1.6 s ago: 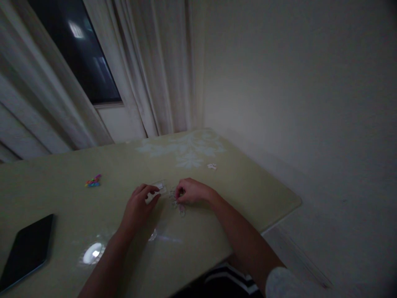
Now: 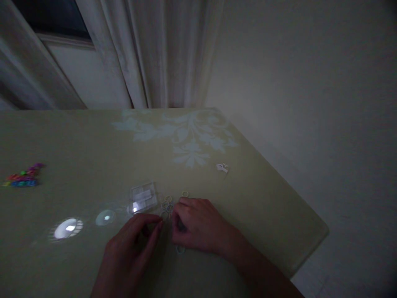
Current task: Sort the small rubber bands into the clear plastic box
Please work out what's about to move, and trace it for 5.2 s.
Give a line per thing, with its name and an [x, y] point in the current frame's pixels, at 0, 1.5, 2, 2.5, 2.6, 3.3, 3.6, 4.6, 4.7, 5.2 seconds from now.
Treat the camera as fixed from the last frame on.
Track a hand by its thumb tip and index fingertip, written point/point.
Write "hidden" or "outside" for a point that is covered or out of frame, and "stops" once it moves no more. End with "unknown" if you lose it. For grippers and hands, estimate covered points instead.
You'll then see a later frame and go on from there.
bunch of light blue rubber bands: [161, 220] [160, 228] [158, 225] [159, 228] [159, 228] [160, 227] [163, 230] [157, 222] stops
left hand: [161, 228]/[160, 224] [163, 228]/[161, 225] [161, 226]/[158, 224] [159, 228]/[159, 226] [159, 228]/[159, 226] [160, 225]/[160, 224] [160, 229]/[164, 226] [159, 225]/[158, 219] [159, 225]/[159, 220] [157, 224]/[158, 216]
right hand: [172, 231]/[177, 226] [179, 202]/[179, 200] [187, 217]/[181, 218] [181, 227]/[180, 227] [180, 232]/[182, 228] [178, 231]/[181, 226] [171, 233]/[171, 230] [174, 206]/[172, 206] [174, 205]/[172, 205] [155, 231]/[162, 221]

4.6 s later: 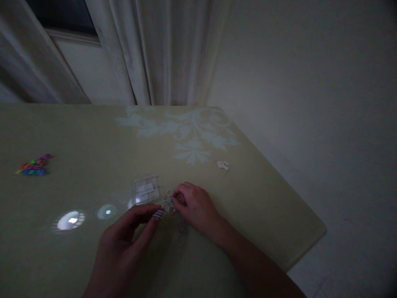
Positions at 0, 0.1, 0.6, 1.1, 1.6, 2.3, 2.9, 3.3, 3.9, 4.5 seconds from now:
bunch of light blue rubber bands: [159, 214] [159, 215] [158, 213] [153, 210] [155, 211] [156, 212] [159, 213] [158, 213] [150, 203] [157, 203]
left hand: [160, 216]/[160, 211] [160, 216]/[160, 212] [159, 215]/[159, 208] [154, 211]/[154, 207] [155, 214]/[155, 209] [156, 214]/[157, 209] [155, 217]/[159, 210] [157, 214]/[161, 207] [153, 204]/[151, 198] [159, 206]/[158, 199]
right hand: [174, 200]/[173, 200] [175, 200]/[173, 200] [156, 222]/[163, 213] [169, 204]/[164, 200] [171, 202]/[168, 202] [176, 207]/[177, 205] [166, 213]/[170, 214] [161, 213]/[165, 216] [182, 191]/[182, 191] [185, 201]/[183, 202]

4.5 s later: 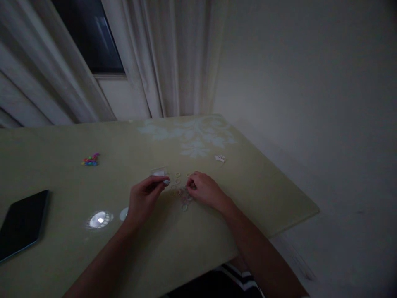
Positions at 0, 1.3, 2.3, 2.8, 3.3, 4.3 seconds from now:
bunch of light blue rubber bands: [166, 182] [165, 182] [171, 187] [172, 190] [175, 191] [153, 176]
left hand: [168, 183]/[167, 180] [164, 181]/[166, 177] [171, 186]/[173, 183] [171, 188]/[175, 185] [173, 189]/[176, 189] [146, 175]/[157, 176]
right hand: [189, 188]/[188, 188] [199, 206]/[196, 206] [178, 196]/[178, 194] [182, 179]/[183, 179] [176, 187]/[176, 186] [183, 175]/[182, 177]

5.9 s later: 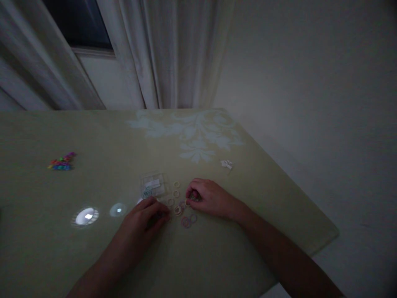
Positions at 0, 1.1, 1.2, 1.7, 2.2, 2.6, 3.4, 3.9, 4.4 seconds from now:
left hand: [168, 214]/[169, 217] [175, 202]/[176, 205] [176, 202]/[178, 205] [177, 202]/[180, 202] [175, 202]/[175, 200] [175, 206]/[172, 204] [177, 202]/[175, 197] stops
right hand: [189, 202]/[189, 199] [178, 179]/[175, 181] [178, 180]/[177, 182] [186, 200]/[181, 198] [180, 204]/[179, 205] [178, 194]/[178, 195] [177, 195]/[178, 195] [178, 196]/[179, 195] [183, 198]/[181, 198]

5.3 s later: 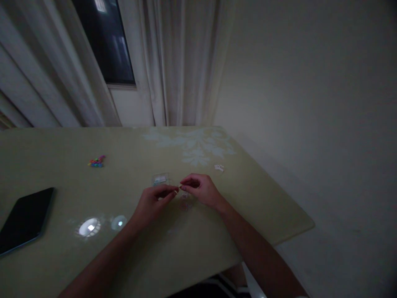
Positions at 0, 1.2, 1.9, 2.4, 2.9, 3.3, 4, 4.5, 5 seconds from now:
bunch of yellow rubber bands: [179, 188] [162, 180] [157, 173] [158, 177] stops
bunch of white rubber bands: hidden hidden hidden hidden hidden [180, 188] [178, 186] [167, 180] [152, 172]
left hand: [178, 192]/[179, 191] [163, 181]/[163, 178] [152, 174]/[154, 178] [147, 176]/[157, 176] [183, 197]/[185, 200] [177, 188]/[182, 187] [179, 188]/[184, 183] [170, 178]/[171, 178] [154, 172]/[153, 169]
right hand: [180, 188]/[180, 185] [177, 188]/[178, 182] [185, 178]/[184, 177] [192, 185]/[188, 187] [190, 194]/[190, 195] [186, 191]/[188, 191] [179, 186]/[181, 188] [174, 190]/[175, 188] [158, 227]/[157, 217]

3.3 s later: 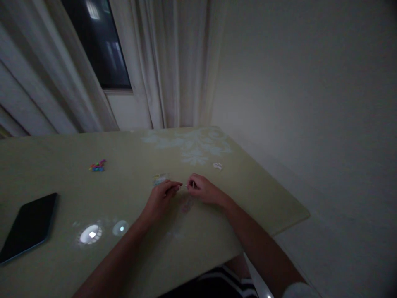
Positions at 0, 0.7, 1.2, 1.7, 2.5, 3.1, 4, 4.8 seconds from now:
bunch of white rubber bands: [180, 187] [178, 185] [168, 180] [152, 172] [157, 175] [154, 174] [169, 183] [167, 179]
left hand: [177, 187]/[182, 187] [180, 187]/[184, 182] [170, 178]/[172, 178] [154, 173]/[153, 170] [158, 175]/[156, 174] [157, 175]/[156, 173] [168, 184]/[170, 181] [169, 180]/[167, 178]
right hand: [187, 189]/[188, 190] [179, 185]/[181, 188] [175, 189]/[176, 188] [161, 226]/[159, 216] [168, 208]/[164, 201] [177, 191]/[174, 188] [170, 181]/[172, 184] [178, 191]/[177, 190]

